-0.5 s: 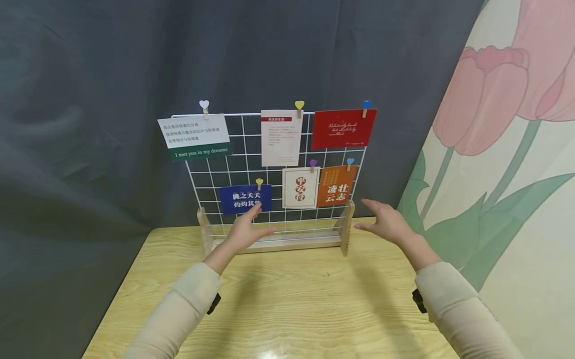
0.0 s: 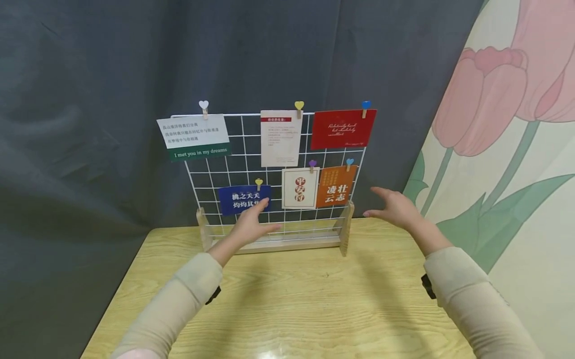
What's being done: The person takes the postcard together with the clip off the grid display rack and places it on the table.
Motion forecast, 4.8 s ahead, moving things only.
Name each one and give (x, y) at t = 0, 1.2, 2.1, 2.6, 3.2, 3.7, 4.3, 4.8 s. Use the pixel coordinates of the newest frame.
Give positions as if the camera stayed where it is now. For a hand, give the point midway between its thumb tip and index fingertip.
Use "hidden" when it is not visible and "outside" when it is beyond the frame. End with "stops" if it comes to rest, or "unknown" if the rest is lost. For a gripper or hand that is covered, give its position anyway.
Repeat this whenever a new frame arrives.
left hand: (281, 211) (293, 181) (303, 161) (312, 150) (317, 144) (320, 139) (323, 141) (325, 142)
right hand: (374, 201) (392, 170) (396, 136) (386, 116) (384, 102) (376, 101) stops

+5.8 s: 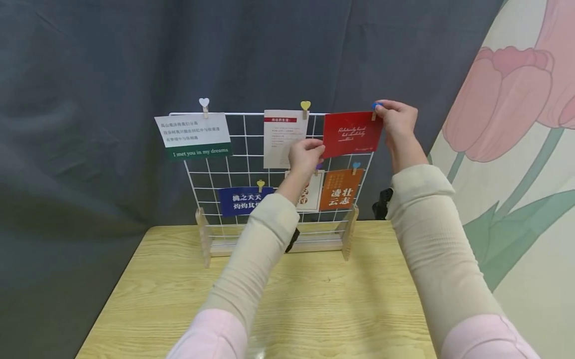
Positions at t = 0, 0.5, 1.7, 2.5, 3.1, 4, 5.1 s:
red postcard with white script: (351, 134) (351, 135) (349, 138) (343, 143) (335, 150) (316, 170) (298, 196)
blue heart clip: (376, 111) (375, 111) (376, 110) (382, 106) (388, 122) (383, 151) (372, 188)
left hand: (331, 144) (330, 145) (327, 149) (320, 152) (311, 159) (294, 179) (277, 205)
right hand: (383, 102) (383, 103) (385, 103) (392, 100) (398, 117) (391, 147) (380, 185)

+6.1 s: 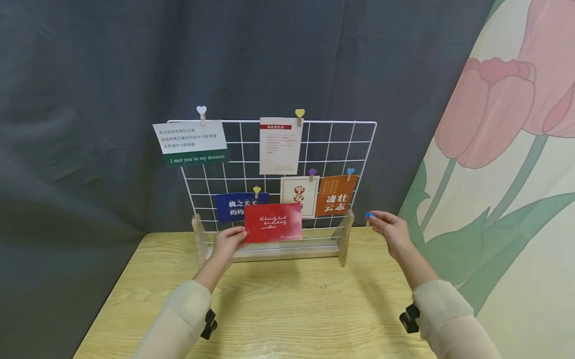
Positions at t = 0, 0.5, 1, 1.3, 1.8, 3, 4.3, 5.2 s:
red postcard with white script: (273, 222) (258, 236) (242, 251) (231, 257) (220, 264) (181, 274) (168, 287) (172, 290)
blue heart clip: (368, 217) (371, 235) (374, 253) (374, 266) (374, 280) (386, 301) (402, 320) (410, 335)
left hand: (255, 229) (239, 246) (222, 261) (212, 268) (201, 275) (158, 285) (147, 296) (148, 301)
right hand: (375, 215) (377, 232) (380, 250) (379, 262) (381, 278) (391, 297) (407, 318) (419, 336)

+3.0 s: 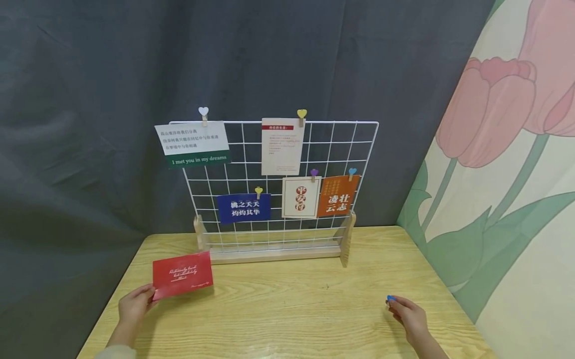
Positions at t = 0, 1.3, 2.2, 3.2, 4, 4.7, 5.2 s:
red postcard with white script: (182, 275) (170, 289) (173, 292) hidden (174, 295) stops
blue heart clip: (389, 301) (406, 320) (413, 335) stops
left hand: (160, 287) (149, 298) (150, 303) unknown
right hand: (394, 297) (411, 318) (423, 336) (430, 328) (430, 311) (433, 284) (435, 264)

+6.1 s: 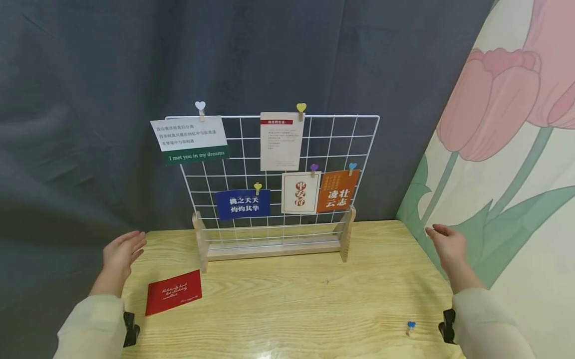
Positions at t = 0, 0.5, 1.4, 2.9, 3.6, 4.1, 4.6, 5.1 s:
left hand: (146, 235) (148, 218) (159, 193) (195, 171) (212, 160) (231, 158) (244, 156) (252, 156)
right hand: (437, 226) (437, 213) (437, 193) (418, 163) (401, 147) (383, 134) (364, 121) (347, 117)

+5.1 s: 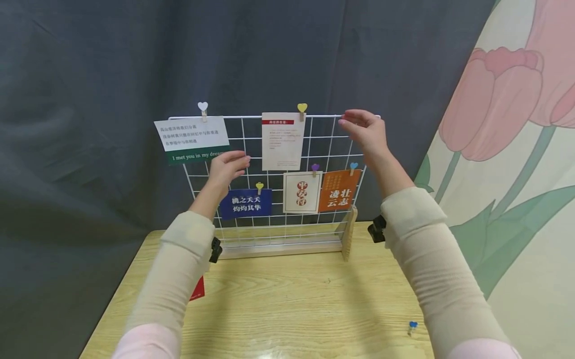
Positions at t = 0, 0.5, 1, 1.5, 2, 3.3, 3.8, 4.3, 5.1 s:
left hand: (253, 156) (261, 156) (265, 153) (267, 152) (270, 149) (272, 147) (272, 146) (271, 148) (267, 149)
right hand: (347, 117) (330, 112) (317, 110) (311, 108) (308, 107) (311, 106) (309, 104) (309, 102) (313, 96)

